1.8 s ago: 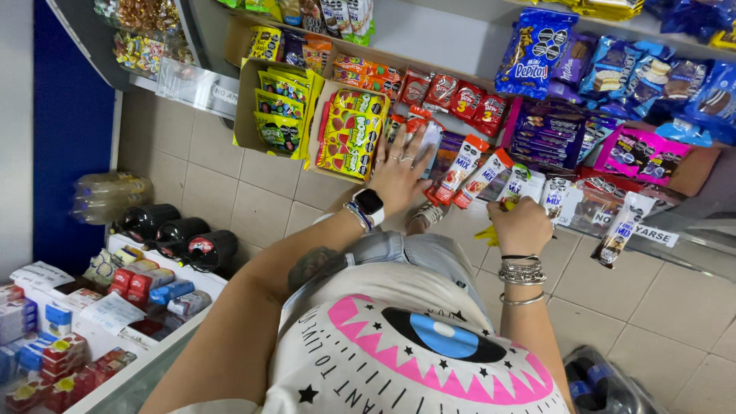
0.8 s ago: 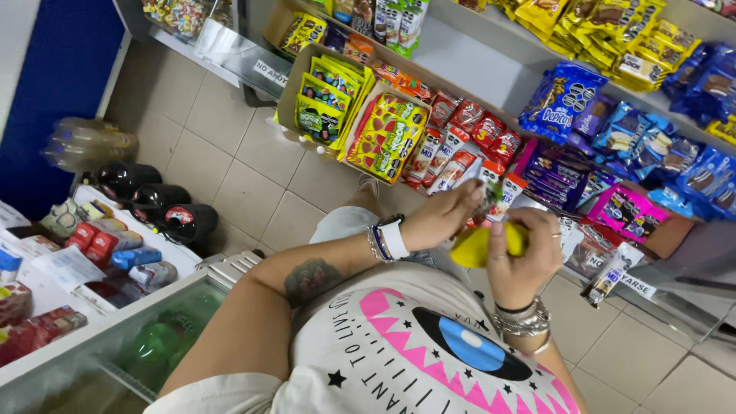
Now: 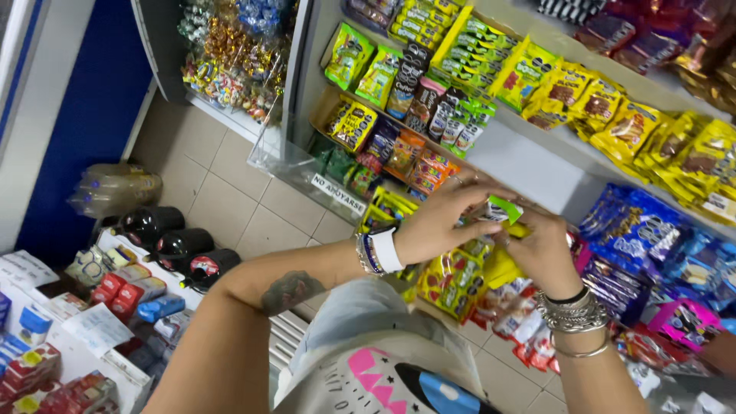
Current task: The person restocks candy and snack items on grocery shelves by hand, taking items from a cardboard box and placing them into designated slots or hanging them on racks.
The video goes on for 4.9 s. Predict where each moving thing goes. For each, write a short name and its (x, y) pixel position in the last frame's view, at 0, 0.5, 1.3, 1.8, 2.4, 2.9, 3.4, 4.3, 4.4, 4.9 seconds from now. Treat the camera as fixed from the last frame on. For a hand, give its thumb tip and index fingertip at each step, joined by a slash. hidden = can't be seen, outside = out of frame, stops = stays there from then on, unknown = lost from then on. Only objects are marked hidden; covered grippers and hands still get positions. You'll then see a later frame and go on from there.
yellow cleaning cloth: (501, 262) (475, 170) (467, 179) (469, 174) (477, 174) (627, 326) (553, 383) outside outside (570, 406)
green and white cereal bar: (495, 212) (473, 142) (466, 147) (471, 139) (470, 132) stops
red and white cereal bar: (573, 334) (573, 334) (573, 334) (573, 334) (573, 334) (573, 334) (573, 334) (552, 332) (554, 330) (530, 321)
left hand: (502, 225)/(509, 194) (448, 159)/(455, 156) (463, 152)/(452, 149) (461, 139)/(463, 131) (459, 139)/(462, 133) (358, 149)/(364, 139) (530, 395)/(519, 386) (603, 394)/(572, 344) (597, 389)/(571, 342) outside/(564, 373)
right hand: (493, 225)/(500, 214) (470, 149)/(487, 154) (476, 161)/(473, 152) (466, 151)/(477, 149) (470, 154)/(481, 151) (649, 302)/(641, 287) (562, 354)/(574, 359) outside outside (592, 369)/(607, 386)

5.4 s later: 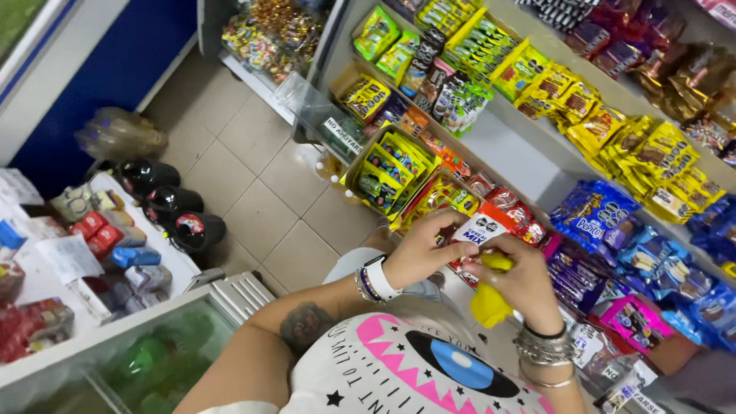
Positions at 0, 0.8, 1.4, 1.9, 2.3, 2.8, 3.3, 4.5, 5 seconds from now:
yellow cleaning cloth: (490, 294) (484, 149) (512, 175) (514, 315) (530, 330) (517, 362) (543, 373) hidden hidden
red and white cereal bar: (477, 236) (495, 120) (488, 110) stops
red and white cereal bar: (517, 277) (517, 277) (517, 277) (517, 277) (541, 296) (542, 316) (562, 301) (521, 115) (491, 125)
left hand: (480, 249)/(475, 228) (325, 122)/(328, 123) (339, 109)/(341, 113) (400, 130)/(396, 151) (480, 201)/(475, 214) (558, 311)/(561, 306) (574, 289)/(559, 272) (513, 122)/(531, 104) (483, 110)/(499, 113)
right hand: (465, 270)/(477, 251) (488, 127)/(491, 130) (505, 153)/(509, 150) (507, 283)/(519, 291) (528, 299)/(528, 307) (522, 320)/(524, 327) (572, 336)/(570, 347) unknown

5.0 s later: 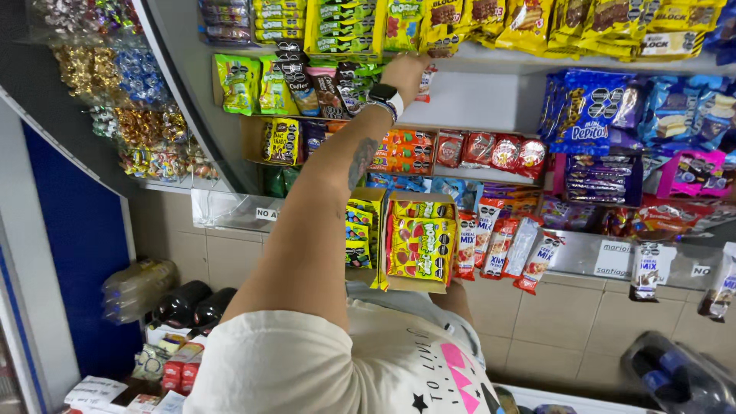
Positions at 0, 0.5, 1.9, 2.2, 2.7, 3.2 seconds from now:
yellow cleaning cloth: hidden (544, 410) (589, 409) (611, 344) (579, 381) (530, 388)
red and white cereal bar: (538, 261) (538, 261) (557, 266) (539, 279) (423, 86) (398, 83)
left hand: (406, 75)/(424, 65) (402, 65)/(425, 44) (573, 329)/(593, 294) (585, 386)/(571, 337) (420, 105)/(423, 93) (395, 86)/(409, 73)

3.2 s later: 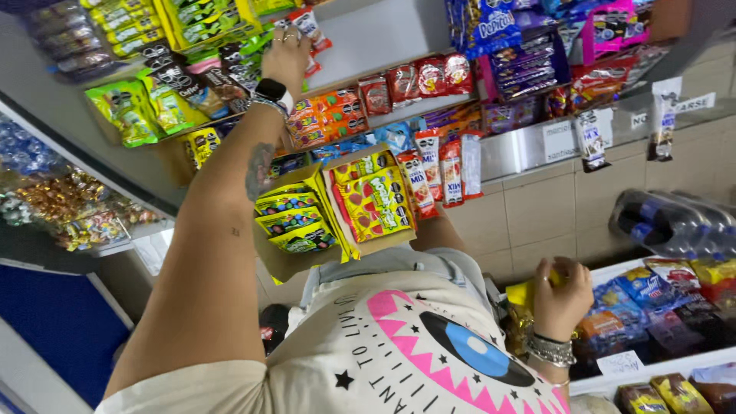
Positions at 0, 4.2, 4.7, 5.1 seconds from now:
white and brown cereal bar: (591, 140) (302, 67) (297, 69) hidden
left hand: (294, 57)/(302, 37) (300, 79)/(289, 82) (303, 75)/(284, 81) (294, 85)/(290, 89)

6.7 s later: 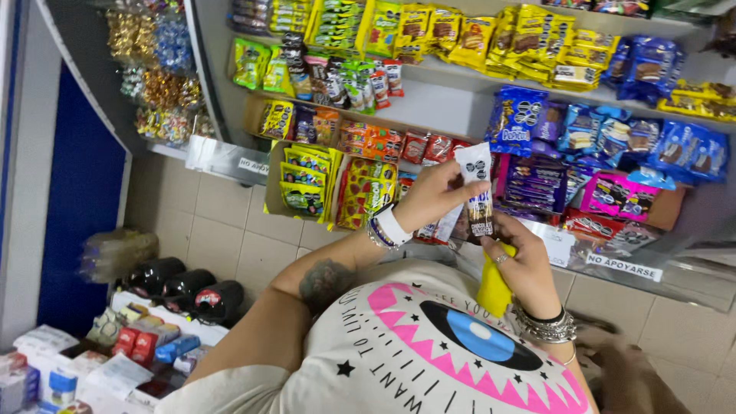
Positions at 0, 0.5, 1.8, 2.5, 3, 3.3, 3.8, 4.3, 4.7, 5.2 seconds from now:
yellow cleaning cloth: (496, 283) (542, 276) (512, 308) (500, 313) (492, 307) (506, 313) (478, 243) (479, 238) (494, 275) (421, 232)
red and white cereal bar: (450, 212) (450, 212) (450, 212) (450, 212) (450, 212) (450, 212) (450, 212) (463, 206) (441, 239) (407, 233)
white and brown cereal bar: (477, 192) (328, 74) (342, 88) (342, 90) (346, 89) (338, 86) stops
left hand: (484, 184)/(465, 189) (332, 74)/(320, 57) (328, 92)/(339, 90) (337, 93)/(344, 94) (333, 92)/(345, 91) (326, 79)/(338, 74) (315, 239)/(305, 243) (346, 278)/(336, 283) (432, 281)/(442, 232) (412, 248)/(428, 203)
right hand: (489, 237)/(490, 217) (543, 239)/(535, 237) (524, 278)/(521, 279) (512, 278)/(512, 283) (506, 278)/(502, 278) (515, 276)/(515, 272) (461, 215)/(467, 216) (453, 218)/(480, 211) (451, 246)/(444, 234) (431, 186)/(441, 205)

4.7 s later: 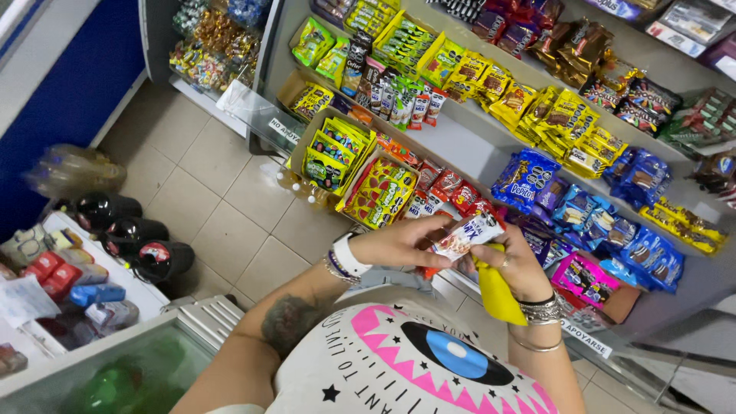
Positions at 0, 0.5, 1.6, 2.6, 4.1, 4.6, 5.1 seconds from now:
yellow cleaning cloth: (498, 287) (453, 223) (483, 274) (485, 272) (480, 286) (472, 280) (465, 244)
red and white cereal bar: (462, 239) (434, 220) (435, 94) (436, 102) stops
red and white cereal bar: (434, 230) (434, 230) (434, 230) (434, 230) (471, 255) (450, 253) (452, 213)
red and white cereal bar: (429, 214) (429, 214) (429, 214) (429, 214) (431, 195) (445, 233) (435, 205)
left hand: (455, 266)/(464, 235) (435, 238)/(463, 203) (434, 117)/(446, 110) (416, 132)/(430, 132) (414, 205)/(426, 181) (461, 233)/(454, 229) (450, 222)/(457, 195)
right hand: (466, 251)/(462, 240) (477, 185)/(480, 204) (515, 267)/(512, 275) (516, 267)/(514, 273) (482, 269)/(486, 251) (467, 253)/(460, 242) (465, 215)/(462, 201)

